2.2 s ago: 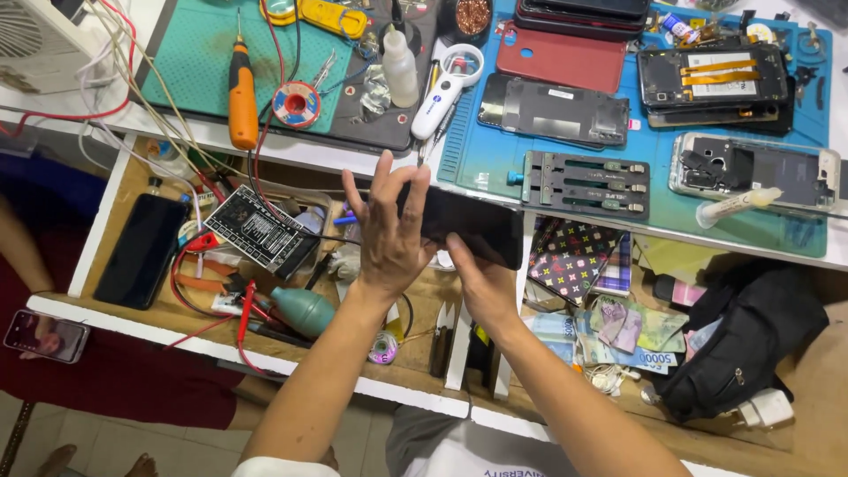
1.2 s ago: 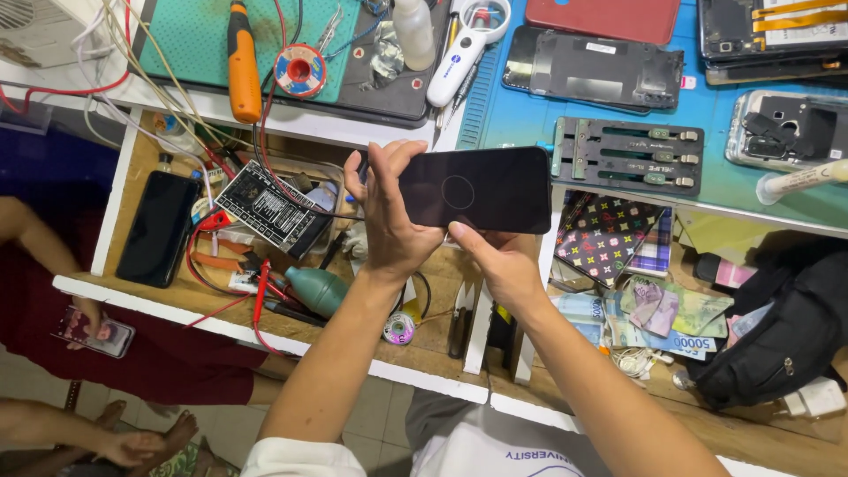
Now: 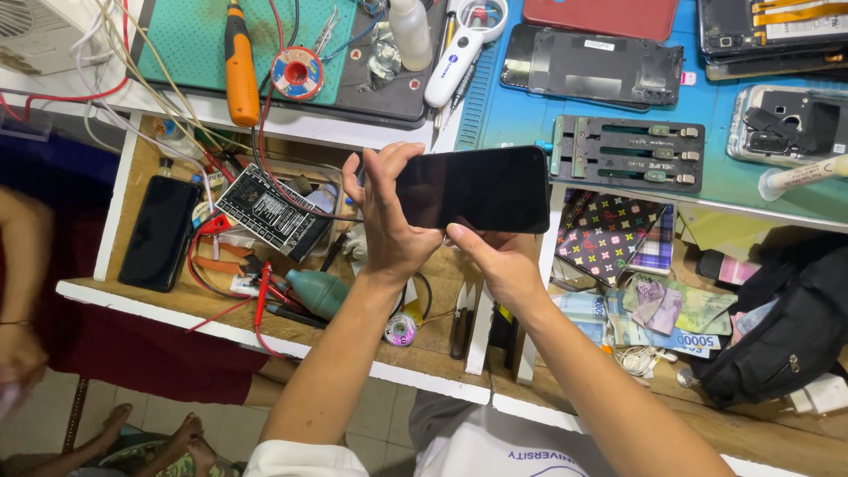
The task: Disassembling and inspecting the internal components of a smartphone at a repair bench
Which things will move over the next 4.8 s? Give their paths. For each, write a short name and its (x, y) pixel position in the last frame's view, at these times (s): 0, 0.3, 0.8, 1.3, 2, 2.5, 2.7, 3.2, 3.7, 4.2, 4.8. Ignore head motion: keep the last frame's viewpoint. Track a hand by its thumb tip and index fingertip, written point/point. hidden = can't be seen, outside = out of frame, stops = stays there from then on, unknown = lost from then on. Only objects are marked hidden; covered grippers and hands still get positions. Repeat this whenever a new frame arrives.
right hand: (454, 235)/(450, 221) (453, 231)/(447, 222) (451, 235)/(449, 230) (453, 239)/(450, 234) (451, 239)/(448, 237) (453, 230)/(449, 226) (452, 241)/(447, 240) stops

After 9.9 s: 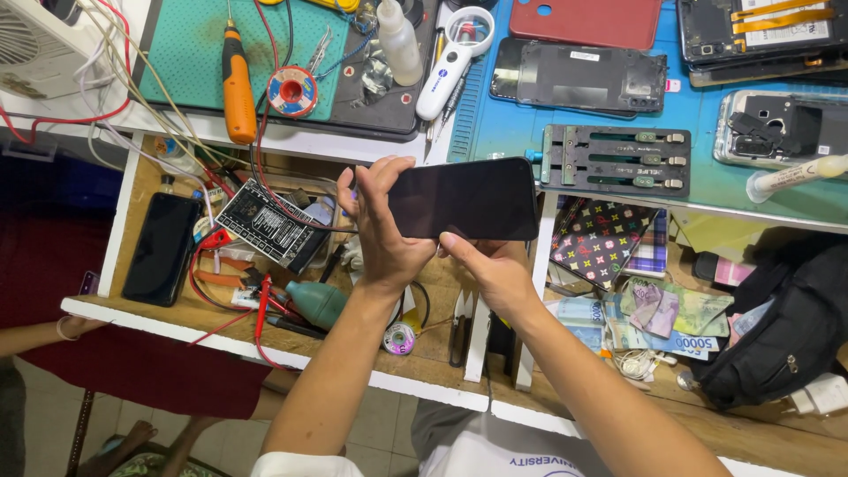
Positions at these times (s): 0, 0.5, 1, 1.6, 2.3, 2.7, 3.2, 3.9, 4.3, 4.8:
left hand: (450, 209)/(359, 170) (457, 212)/(360, 169) (450, 210)/(362, 169) (460, 214)/(361, 169) (433, 208)/(359, 169) (439, 210)/(359, 169) (430, 202)/(357, 167) (437, 202)/(356, 170) (446, 204)/(358, 169) (444, 205)/(357, 168)

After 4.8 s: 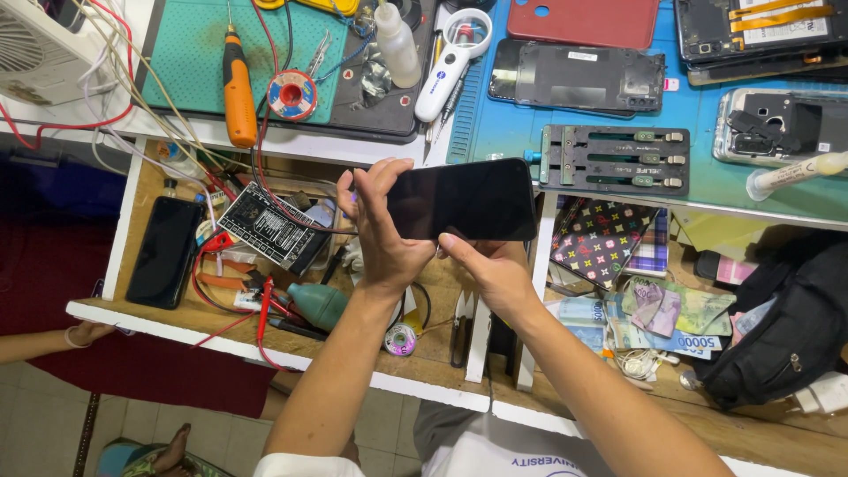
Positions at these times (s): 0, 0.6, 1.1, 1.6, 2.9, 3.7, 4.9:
black smartphone with exposed battery: (457, 200) (458, 201) (457, 200) (457, 200) (457, 200) (485, 208) (485, 204)
left hand: (443, 206)/(355, 170) (452, 208)/(357, 171) (434, 204)/(355, 172) (426, 209)/(354, 172) (417, 211)/(355, 170) (397, 261)/(373, 206) (403, 290)/(348, 212)
right hand: (440, 239)/(437, 239) (442, 241)/(438, 238) (443, 243)/(439, 239) (444, 242)/(440, 239) (442, 239)/(439, 237) (463, 239)/(454, 243) (453, 239)/(456, 248)

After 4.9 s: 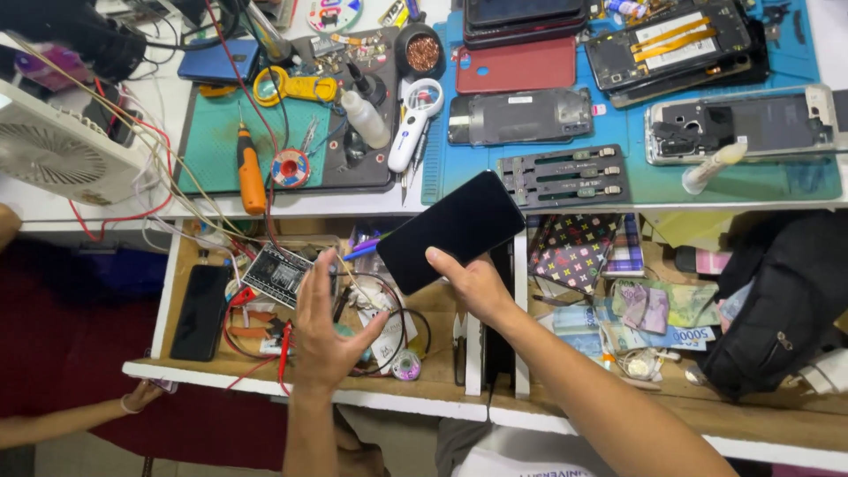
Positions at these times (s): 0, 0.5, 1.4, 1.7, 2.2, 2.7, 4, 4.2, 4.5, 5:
black smartphone with exposed battery: (450, 232) (476, 223) (584, 258) (591, 258) (594, 259) (581, 264) (596, 281) (594, 281) (586, 281) (587, 283)
left hand: (382, 311)/(327, 252) (440, 254)/(446, 209) (583, 286)/(586, 278) (541, 284)/(519, 326) (642, 325)/(593, 332) (640, 316)/(593, 323) (567, 305)/(550, 265) (564, 299)/(550, 263) (557, 293)/(547, 262) (554, 294)/(544, 262)
right hand: (424, 264)/(435, 273) (436, 259)/(449, 243) (602, 260)/(538, 235) (615, 258)/(542, 232) (608, 262)/(569, 284) (594, 278)/(576, 305) (623, 224)/(546, 264) (620, 225)/(541, 269) (619, 232)/(544, 256) (618, 235)/(552, 256)

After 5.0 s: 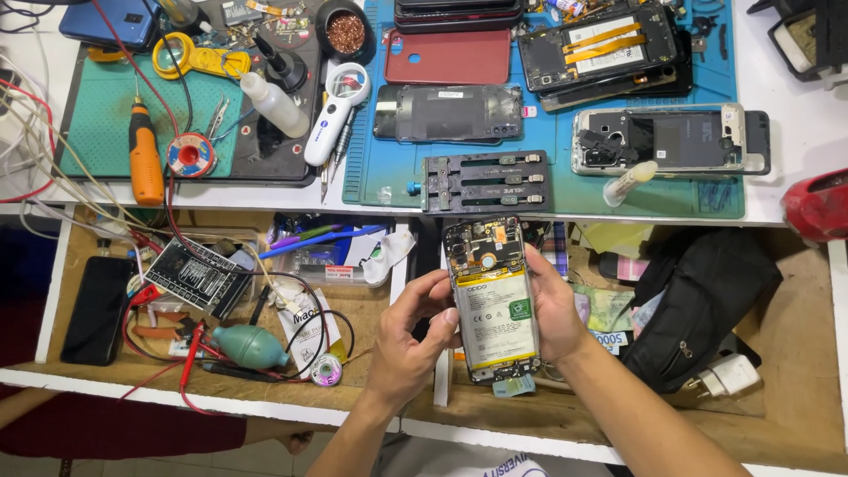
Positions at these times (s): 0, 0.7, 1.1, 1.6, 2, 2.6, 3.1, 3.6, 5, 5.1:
black smartphone with exposed battery: (492, 299) (512, 281) (505, 285) (498, 271) (494, 265) (495, 261) (496, 263) (498, 259) (483, 301) (482, 302)
left hand: (454, 313)/(451, 276) (364, 220)/(375, 201) (452, 265)/(462, 234) (437, 267)/(456, 234) (434, 261)/(455, 234) (432, 255)/(457, 229) (436, 253)/(456, 225) (437, 248)/(453, 222) (489, 230)/(471, 235) (489, 228)/(469, 236)
right hand: (528, 250)/(463, 268) (547, 225)/(475, 243) (541, 223)/(469, 258) (534, 226)/(454, 271) (539, 227)/(459, 248) (542, 226)/(456, 254) (542, 221)/(456, 247) (540, 222)/(455, 250) (504, 248)/(443, 294) (504, 248)/(443, 294)

